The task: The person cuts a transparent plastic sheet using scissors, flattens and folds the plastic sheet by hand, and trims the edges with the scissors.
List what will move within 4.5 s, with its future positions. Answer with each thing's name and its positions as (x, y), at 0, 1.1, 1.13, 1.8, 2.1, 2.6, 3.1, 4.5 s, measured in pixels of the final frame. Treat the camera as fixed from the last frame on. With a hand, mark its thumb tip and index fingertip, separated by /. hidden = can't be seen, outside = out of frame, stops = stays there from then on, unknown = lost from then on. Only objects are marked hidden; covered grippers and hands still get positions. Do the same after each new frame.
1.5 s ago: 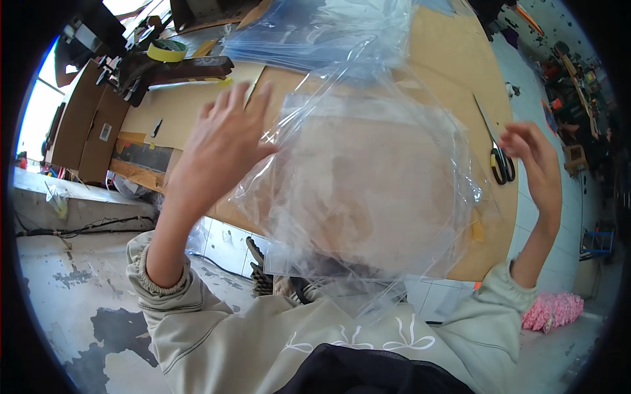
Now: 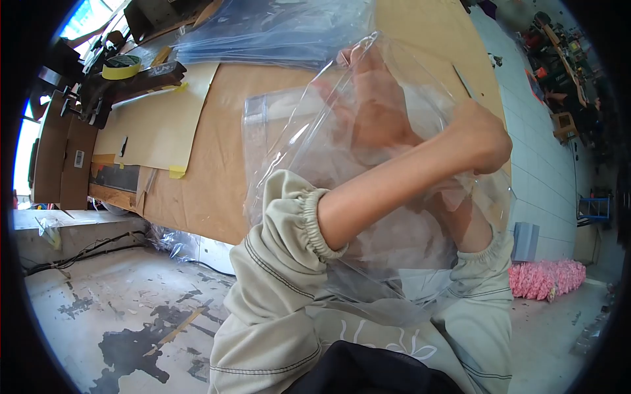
clear plastic bag: (380, 177) (381, 181) (382, 181) (374, 179) (368, 182) (378, 201) (373, 191) (374, 190)
left hand: (480, 161)/(481, 159) (481, 163)/(484, 157) (481, 162)/(482, 156) (483, 203)/(479, 201) (484, 220)/(482, 218) (418, 130)/(415, 102) (391, 105)/(372, 88) (339, 100)/(333, 90)
right hand: (319, 97)/(339, 63) (339, 147)/(331, 96) (353, 158)/(343, 108) (430, 73)/(417, 86) (400, 78)/(387, 84) (394, 106)/(399, 95) (439, 100)/(420, 132) (453, 144)/(468, 164)

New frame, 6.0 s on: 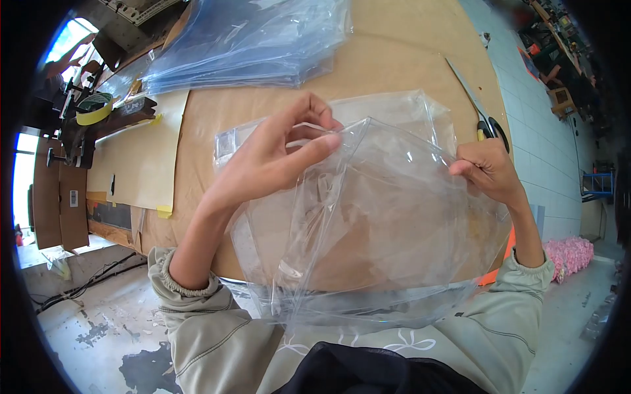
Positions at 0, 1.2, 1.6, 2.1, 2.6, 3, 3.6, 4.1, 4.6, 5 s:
clear plastic bag: (370, 222) (378, 214) (375, 221) (375, 186) (382, 182) (377, 187) (382, 208) (400, 187) (358, 213) (374, 204)
left hand: (337, 135)/(330, 143) (299, 253)/(294, 212) (366, 194)/(374, 142) (365, 179)/(362, 116) (314, 96)/(304, 106) (303, 104)/(293, 88) (335, 179)/(339, 114) (275, 237)/(269, 187) (258, 260)/(235, 185) (340, 316)/(358, 239)
right hand: (445, 171)/(471, 168) (477, 236)/(487, 220) (385, 153)/(382, 103) (413, 127)/(425, 83) (427, 77)/(431, 94) (427, 79)/(434, 82) (396, 122)/(398, 82) (531, 129)/(535, 141) (486, 197)/(487, 184) (485, 197)/(489, 168)

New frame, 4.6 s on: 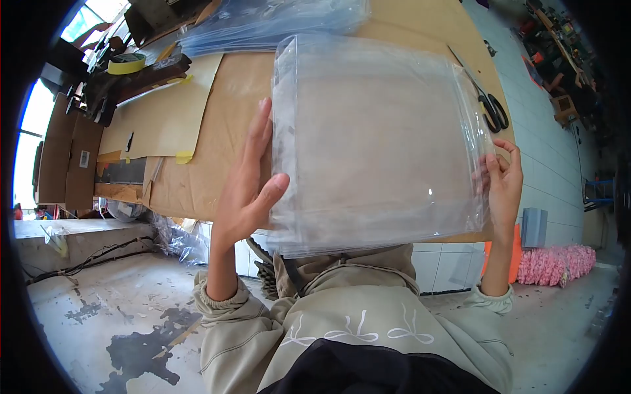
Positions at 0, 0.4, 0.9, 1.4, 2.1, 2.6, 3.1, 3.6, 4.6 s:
clear plastic bag: (380, 148) (380, 143) (376, 156) (378, 168) (387, 167) (384, 176) (376, 163) (373, 151) (422, 166)
small stack of clear plastic bags: (375, 158) (375, 158) (375, 158) (375, 158) (375, 158) (386, 148) (373, 159) (370, 151) (424, 163)
left hand: (286, 174)/(274, 106) (363, 256)/(382, 164) (357, 232)/(393, 203) (308, 145)/(317, 118) (310, 111)/(305, 64) (306, 99)/(308, 60) (226, 165)/(217, 136) (279, 248)/(256, 205) (334, 254)/(316, 188)
right hand: (491, 152)/(490, 143) (488, 131)/(489, 110) (321, 108)/(297, 64) (323, 88)/(322, 64) (396, 100)/(387, 58) (428, 88)/(430, 51) (452, 91)/(455, 60) (458, 133)/(468, 106) (515, 141)/(511, 129)

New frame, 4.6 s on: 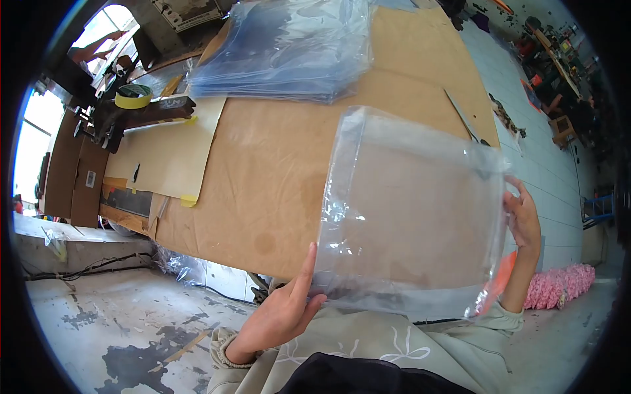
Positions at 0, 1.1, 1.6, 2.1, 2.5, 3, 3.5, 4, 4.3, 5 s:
clear plastic bag: (414, 212) (437, 73) stops
small stack of clear plastic bags: (414, 212) (437, 73) stops
black-handled scissors: (473, 135) (473, 135) (415, 192) (221, 191) (218, 203) (218, 196) (221, 191) (220, 197) stops
clear plastic bag: hidden hidden hidden hidden (359, 2) outside (385, 171) (369, 208) (357, 243) (334, 230)
left hand: (323, 301)/(309, 245) (274, 259)/(281, 240) (279, 248)/(275, 216) (262, 230)/(252, 204) (247, 230)/(240, 222) (245, 226)/(240, 212) (249, 223)/(243, 206) (299, 315)/(283, 278) (287, 333)/(267, 294) (218, 289)/(223, 269)
right hand: (504, 191)/(502, 176) (483, 128)/(479, 122) (430, 232)/(426, 199) outside (367, 1)/(374, 9) outside (411, 267)/(396, 256) (470, 255)/(474, 239) (461, 273)/(462, 261) (429, 313)/(438, 270)

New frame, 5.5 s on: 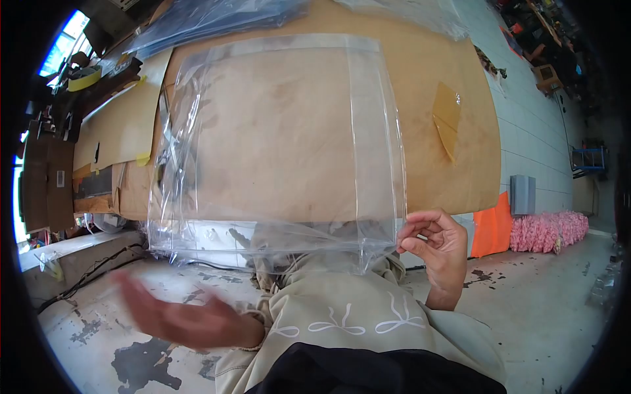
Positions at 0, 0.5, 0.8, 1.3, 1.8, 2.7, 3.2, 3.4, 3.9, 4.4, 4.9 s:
black-handled scissors: (168, 148) (168, 148) (168, 148) (168, 148) (168, 148) (168, 148) (168, 148) (168, 148) (167, 161) (244, 207) (465, 186)
clear plastic bag: (281, 153) (277, 152) (276, 151) (279, 150) (280, 151) (298, 157) (302, 153) (302, 153) (347, 180) (305, 135) (293, 154)
left hand: (200, 284)/(138, 278) (374, 242)/(373, 252) (370, 242)/(383, 241) (375, 250)/(374, 254) (366, 262)/(368, 260) (331, 303)/(341, 297) (152, 180)/(149, 138) (167, 185)/(160, 144) (162, 222)/(151, 212) (276, 307)/(263, 302) (350, 66)/(338, 28)
right hand: (403, 242)/(409, 215) (399, 248)/(400, 234) (392, 252)/(390, 241) (389, 250)/(394, 241) (407, 228)/(410, 226) (541, 136)/(543, 140) (505, 224)/(500, 224) (421, 256)/(414, 239) (466, 200)/(468, 173) (395, 240)/(410, 169) (484, 213)/(454, 177)

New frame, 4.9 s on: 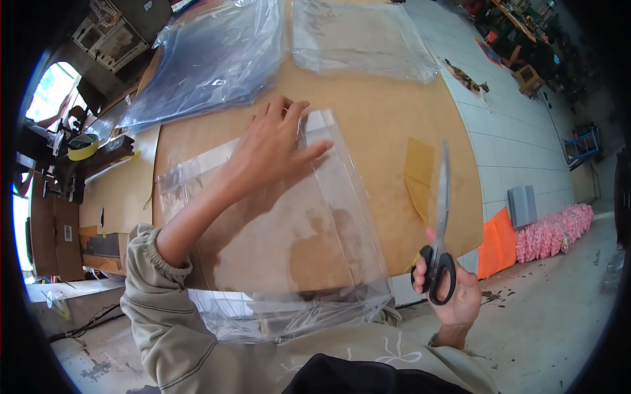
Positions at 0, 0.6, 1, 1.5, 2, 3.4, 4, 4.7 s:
black-handled scissors: (439, 241) (422, 265) (408, 268) (400, 279) (400, 279) (396, 271) (395, 269) (394, 261)
clear plastic bag: (276, 231) (291, 228) (288, 232) (293, 238) (294, 235) stops
left hand: (318, 143)/(303, 104) (319, 138)/(335, 117) (322, 140)/(338, 129) (333, 152)/(338, 138) (329, 149)/(334, 132) (330, 140)/(334, 133) stops
right hand: (456, 268)/(429, 233) (409, 319)/(408, 274) (389, 301)/(397, 280) (377, 314)/(388, 288) (377, 313)/(389, 288) (379, 305)/(388, 289) (373, 305)/(383, 283) (374, 299)/(386, 280)

